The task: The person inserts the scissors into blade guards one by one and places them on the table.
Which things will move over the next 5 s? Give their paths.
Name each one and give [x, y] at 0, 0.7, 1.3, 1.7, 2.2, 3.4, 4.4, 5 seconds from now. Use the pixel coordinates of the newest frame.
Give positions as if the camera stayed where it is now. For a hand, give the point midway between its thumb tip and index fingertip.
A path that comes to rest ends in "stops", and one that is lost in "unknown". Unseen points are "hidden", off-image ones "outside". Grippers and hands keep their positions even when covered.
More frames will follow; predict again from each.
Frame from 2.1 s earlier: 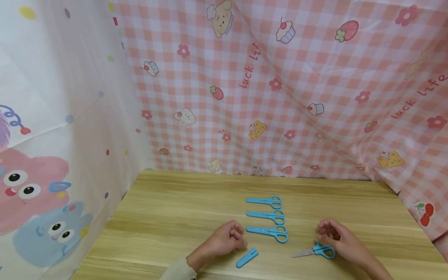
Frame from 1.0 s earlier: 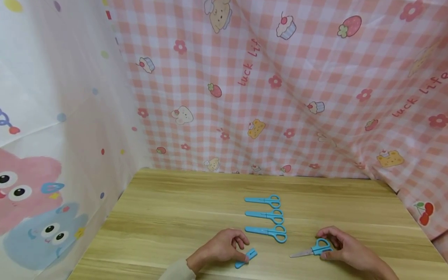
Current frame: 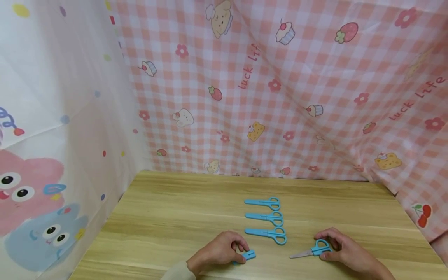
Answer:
blue-handled scissors: [313, 251] [313, 251] [313, 250] [317, 250] [318, 250] [323, 241] [312, 233] [304, 232]
blue plastic blade guard: [245, 257] [245, 255] [245, 255] [246, 255] [245, 253] [243, 246] [238, 236] [236, 230]
left hand: [245, 251] [245, 251] [245, 251] [245, 250] [245, 249] [242, 242] [239, 231] [240, 226]
right hand: [312, 240] [312, 241] [313, 244] [316, 246] [316, 245] [319, 235] [312, 229] [304, 227]

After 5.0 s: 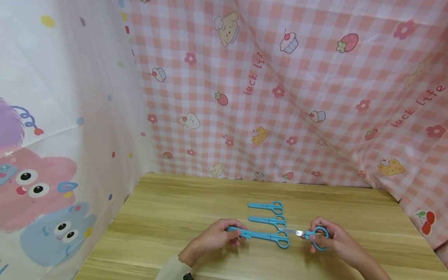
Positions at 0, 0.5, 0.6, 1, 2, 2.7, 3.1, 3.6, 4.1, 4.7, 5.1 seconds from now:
blue-handled scissors: [307, 235] [300, 229] [298, 229] [294, 228] [289, 227] [287, 230] [285, 231] [281, 232] [280, 232] stops
blue plastic blade guard: [239, 232] [240, 226] [240, 225] [242, 224] [248, 225] [249, 226] [250, 226] [250, 226] [251, 227] stops
left hand: [243, 228] [243, 222] [243, 221] [244, 218] [249, 219] [250, 221] [252, 221] stops
right hand: [306, 230] [298, 224] [296, 224] [291, 222] [286, 221] [285, 223] [283, 224] [280, 224] [279, 224] stops

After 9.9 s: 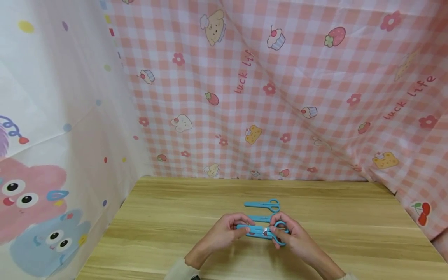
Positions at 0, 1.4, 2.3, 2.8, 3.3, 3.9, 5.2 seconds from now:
blue plastic blade guard: [251, 229] [251, 229] [251, 227] [251, 228] [252, 230] [254, 231] [257, 236]

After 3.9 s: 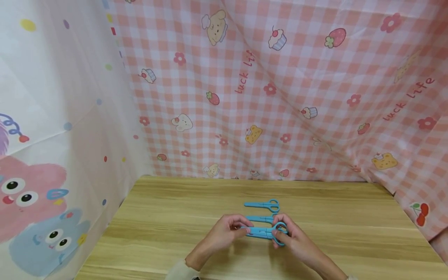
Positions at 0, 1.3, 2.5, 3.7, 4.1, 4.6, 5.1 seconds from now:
blue-handled scissors: [270, 232] [273, 237] [275, 249] [273, 256] stops
blue plastic blade guard: [254, 231] [257, 235] [259, 246] [257, 252] stops
left hand: [250, 226] [252, 229] [252, 237] [248, 241] stops
right hand: [268, 223] [274, 227] [276, 238] [277, 243] stops

